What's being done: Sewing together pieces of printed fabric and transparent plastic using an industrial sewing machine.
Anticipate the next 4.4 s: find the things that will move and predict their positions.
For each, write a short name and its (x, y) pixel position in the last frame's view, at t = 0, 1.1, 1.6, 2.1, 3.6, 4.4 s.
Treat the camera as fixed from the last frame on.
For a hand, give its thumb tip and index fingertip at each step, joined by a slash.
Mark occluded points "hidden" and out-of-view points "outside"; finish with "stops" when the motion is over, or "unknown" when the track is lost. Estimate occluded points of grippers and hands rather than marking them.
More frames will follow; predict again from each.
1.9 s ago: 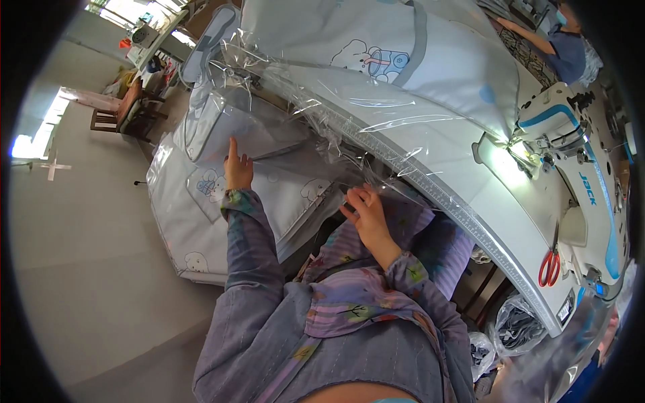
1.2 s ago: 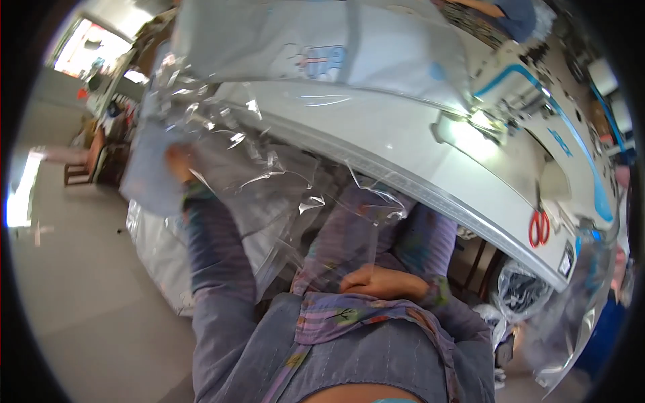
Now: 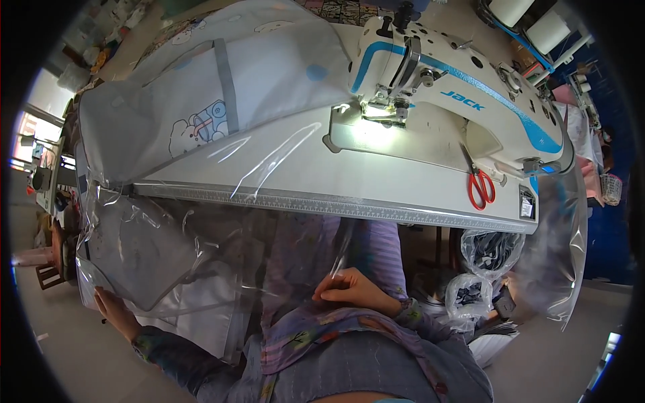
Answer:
transparent plastic sheet: (237, 191) (239, 166) (241, 166) (231, 162) (232, 157) (237, 140)
grey cartoon-printed fabric panel: (141, 252) (151, 245) (149, 249) (138, 242) (151, 274) (162, 245)
left hand: (100, 292)/(100, 286) (104, 252)/(93, 243) (178, 263)/(175, 256) (176, 215)/(162, 198) (124, 323)/(126, 314) (124, 282)/(120, 274)
right hand: (324, 296)/(316, 295) (323, 283)/(323, 283) (315, 267)/(319, 271) (318, 282)/(319, 281) (325, 305)/(324, 304) (323, 285)/(329, 282)

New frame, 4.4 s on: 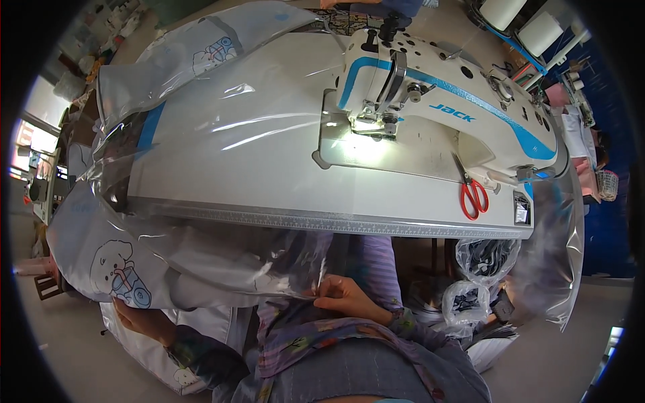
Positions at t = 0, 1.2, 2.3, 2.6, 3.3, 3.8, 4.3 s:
transparent plastic sheet: (227, 156) (229, 128) (245, 99) (248, 93) (244, 85) (245, 83) (240, 79)
grey cartoon-printed fabric panel: (156, 262) (188, 227) (200, 203) (206, 199) (204, 187) (205, 184) (207, 179)
left hand: (121, 297)/(117, 290) (331, 223)/(340, 201) (338, 162)/(348, 148) (342, 154)/(345, 144) (344, 141)/(338, 122) (353, 151)/(342, 123) (340, 132)/(351, 122)
right hand: (316, 299)/(322, 296) (301, 272)/(292, 267) (369, 160)/(363, 146) (362, 155)/(363, 138) (396, 128)/(398, 128) (482, 138)/(474, 138) (552, 187)/(549, 183)

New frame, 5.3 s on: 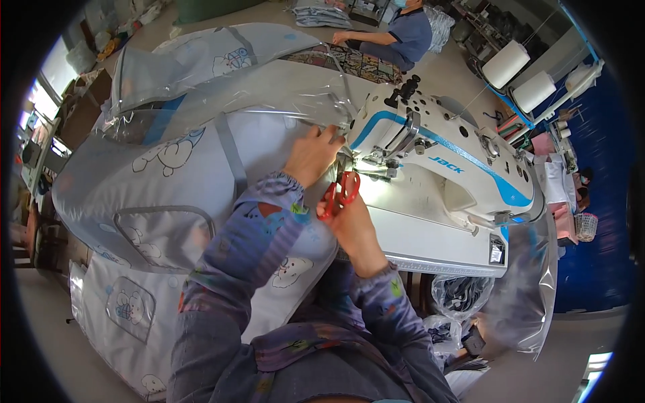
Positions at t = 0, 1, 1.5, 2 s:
grey cartoon-printed fabric panel: (197, 181) (209, 191) (198, 205) (198, 127)
red-handled scissors: (341, 185) (444, 221) (455, 232) (455, 232)
left hand: (331, 157)/(338, 142) (109, 233)/(77, 216) (87, 221)/(74, 201) outside
right hand: (349, 177)/(331, 186) (415, 237)/(418, 218) (333, 275)/(324, 243) (222, 233)/(218, 214)

